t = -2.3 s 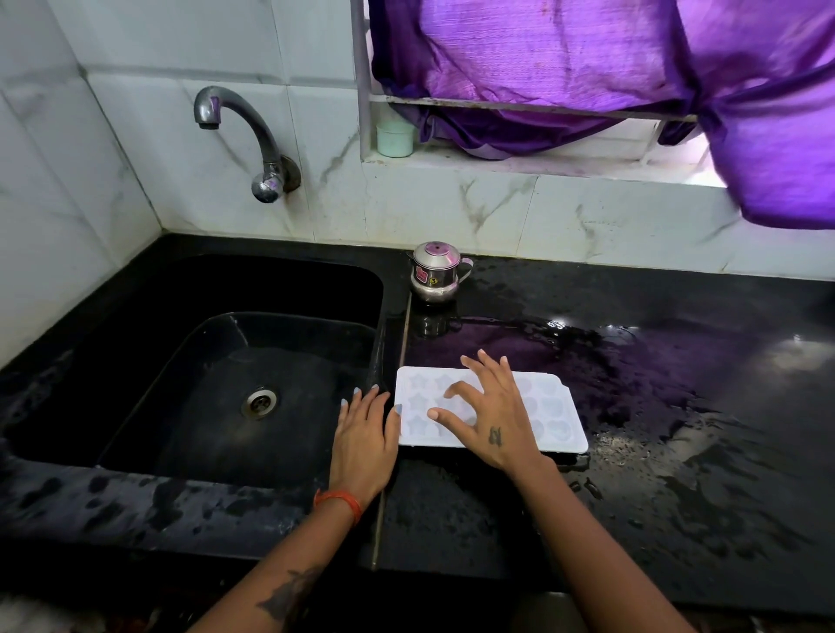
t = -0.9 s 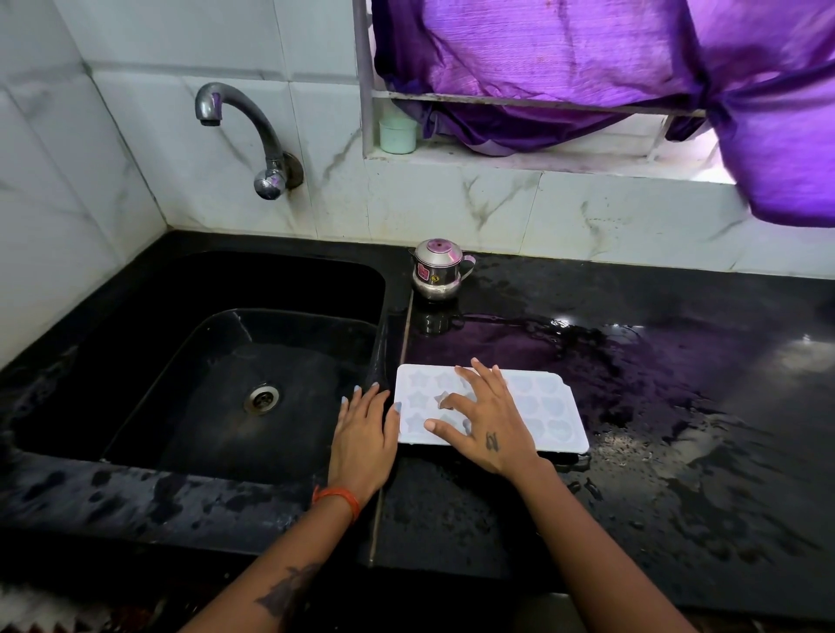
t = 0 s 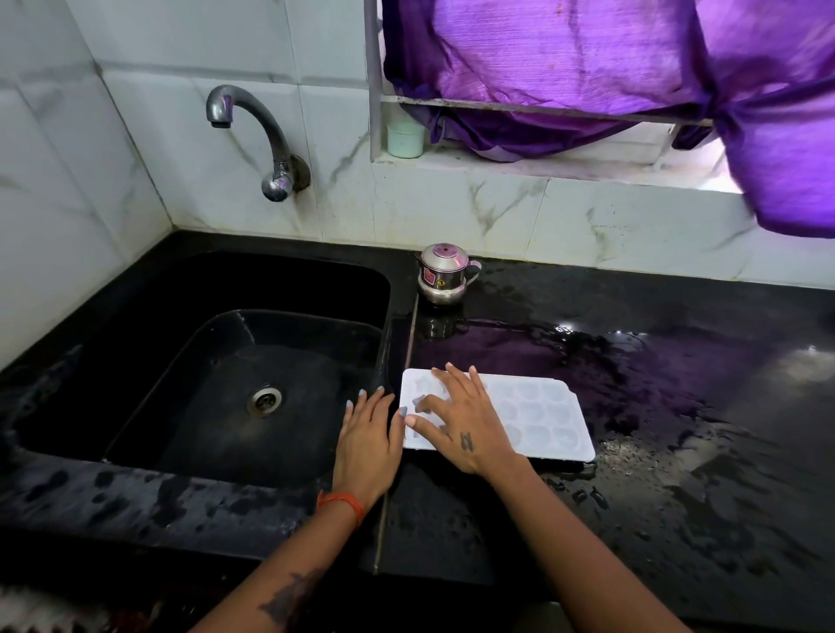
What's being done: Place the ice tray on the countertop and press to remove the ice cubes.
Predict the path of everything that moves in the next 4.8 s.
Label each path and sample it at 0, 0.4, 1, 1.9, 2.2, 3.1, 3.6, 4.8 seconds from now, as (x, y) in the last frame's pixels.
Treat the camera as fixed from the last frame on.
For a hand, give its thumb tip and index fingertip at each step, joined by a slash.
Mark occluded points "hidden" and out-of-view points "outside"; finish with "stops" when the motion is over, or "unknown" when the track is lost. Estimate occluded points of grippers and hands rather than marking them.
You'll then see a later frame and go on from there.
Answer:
right hand: (410, 414)/(415, 407) (410, 413)/(422, 409) (411, 416)/(417, 409) (547, 427)/(560, 426) (548, 449)/(558, 445) (539, 449)/(553, 442) (543, 452)/(549, 444) (520, 439)/(525, 442)

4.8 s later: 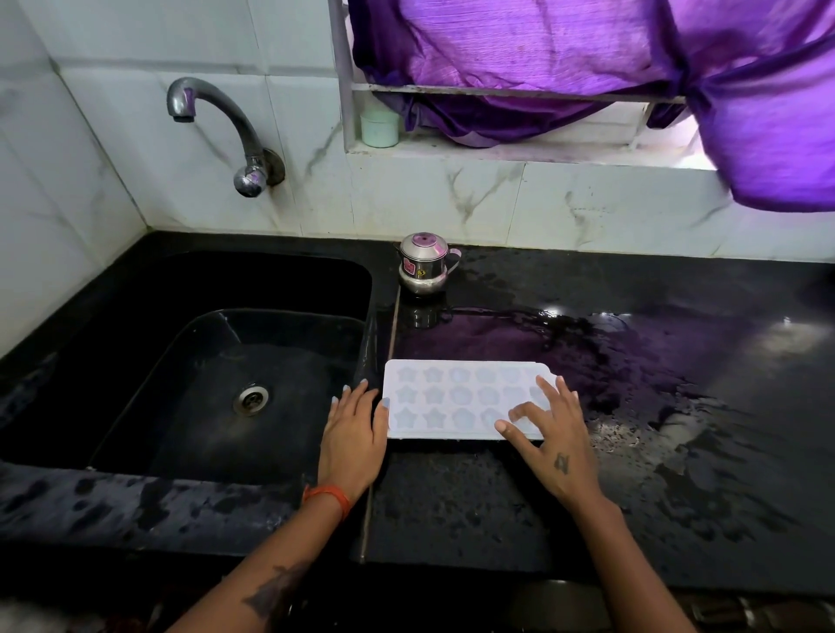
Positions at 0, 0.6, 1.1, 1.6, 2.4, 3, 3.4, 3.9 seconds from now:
right hand: (501, 423)/(509, 426) (504, 426)/(517, 432) (505, 428)/(506, 428) (505, 426)/(515, 421) (479, 425)/(491, 437) (478, 428)/(481, 425) (479, 428)/(488, 436) (472, 420)/(480, 408)

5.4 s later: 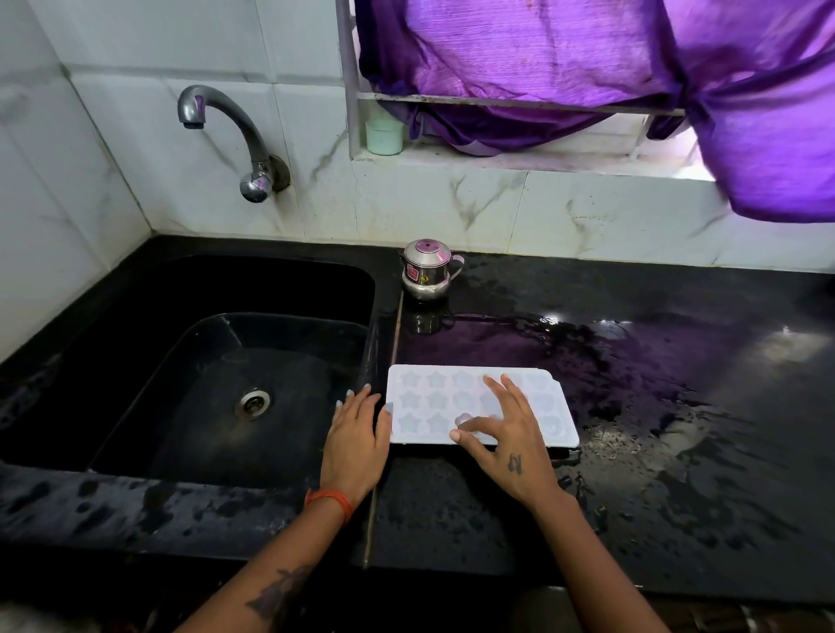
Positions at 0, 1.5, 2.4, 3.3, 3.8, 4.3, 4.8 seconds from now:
right hand: (455, 428)/(456, 429) (429, 424)/(435, 432) (430, 426)/(436, 434) (401, 430)/(405, 428) (400, 431)/(405, 427) (407, 427)/(413, 412) (512, 386)/(551, 363)

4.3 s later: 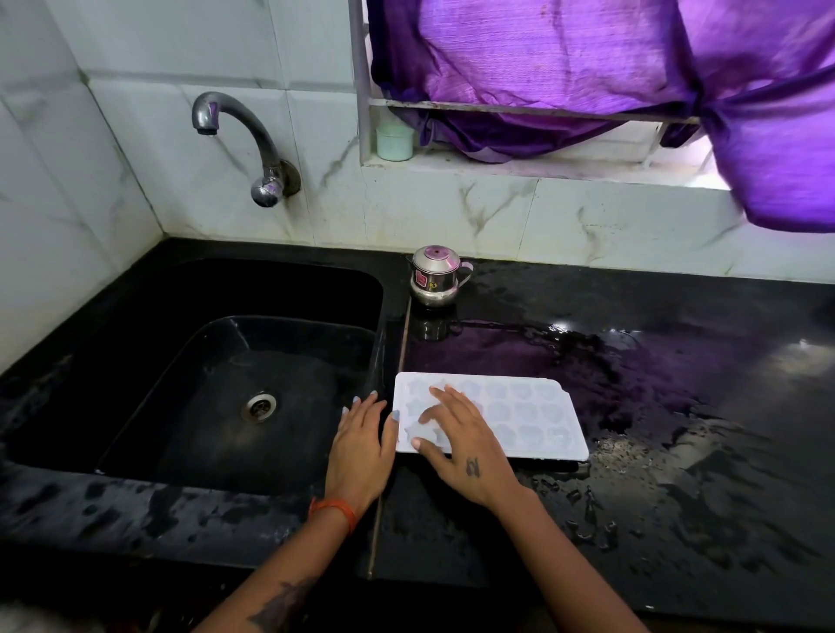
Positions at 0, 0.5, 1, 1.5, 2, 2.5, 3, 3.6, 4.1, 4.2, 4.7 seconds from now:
right hand: (414, 436)/(420, 420) (521, 396)/(560, 373) (484, 395)/(532, 370) (420, 399)/(461, 362) (396, 399)/(409, 367) (409, 428)/(406, 427) (469, 465)/(442, 421) (513, 443)/(514, 408) (519, 397)/(559, 371) (507, 396)/(552, 372) (453, 396)/(496, 366)

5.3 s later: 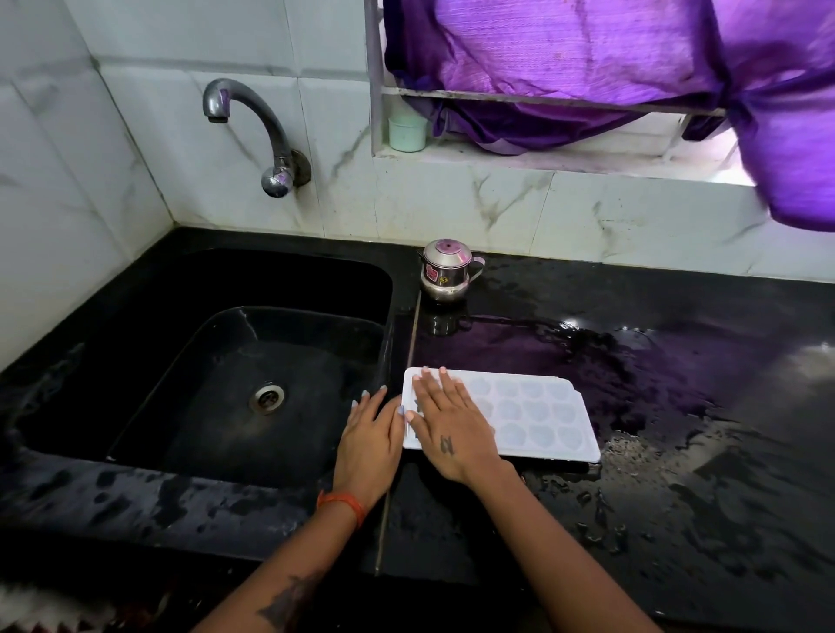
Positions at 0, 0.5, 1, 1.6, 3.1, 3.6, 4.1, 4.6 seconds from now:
white ice cube tray: (497, 414) (497, 414) (497, 414) (497, 414) (375, 364) (298, 334) (263, 319) (253, 316)
left hand: (398, 410)/(402, 390) (399, 411)/(401, 394) (397, 412)/(401, 395) (397, 411)/(400, 396) (292, 381)/(298, 369) (236, 384)/(241, 371) (223, 372)/(214, 362) (214, 365)/(195, 355)
right hand: (412, 412)/(418, 367) (425, 442)/(412, 425) (504, 458)/(473, 425) (562, 440)/(565, 410) (446, 347)/(452, 335) (343, 308)/(355, 273) (308, 292)/(306, 264) (308, 294)/(302, 272)

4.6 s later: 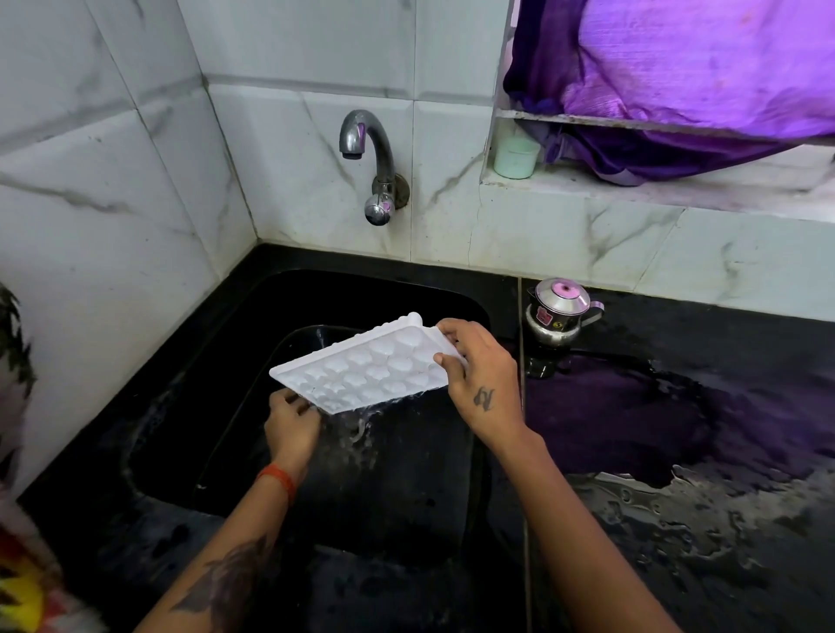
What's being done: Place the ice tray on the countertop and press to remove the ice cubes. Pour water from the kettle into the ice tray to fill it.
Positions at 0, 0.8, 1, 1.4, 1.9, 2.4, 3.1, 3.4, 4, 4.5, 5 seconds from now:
white ice cube tray: (370, 365) (360, 360) (357, 361) (354, 359) (384, 392) (493, 415) (619, 478) (623, 484) (621, 491) stops
left hand: (318, 408)/(296, 393) (309, 407)/(290, 387) (306, 402)/(283, 383) (300, 403)/(266, 375) (309, 409)/(303, 394) (396, 415)/(397, 398) (528, 478)/(523, 459) (532, 483)/(526, 464) (569, 395)/(523, 358) (586, 325)/(529, 286) (581, 329)/(521, 293)
right hand: (442, 352)/(439, 328) (462, 351)/(445, 337) (462, 349)/(442, 341) (467, 348)/(444, 334) (459, 393)/(471, 354) (585, 422)/(587, 399) (721, 495)/(725, 478) (728, 502)/(724, 484) (723, 412)/(731, 401) (642, 304)/(661, 292) (592, 291)/(593, 295)

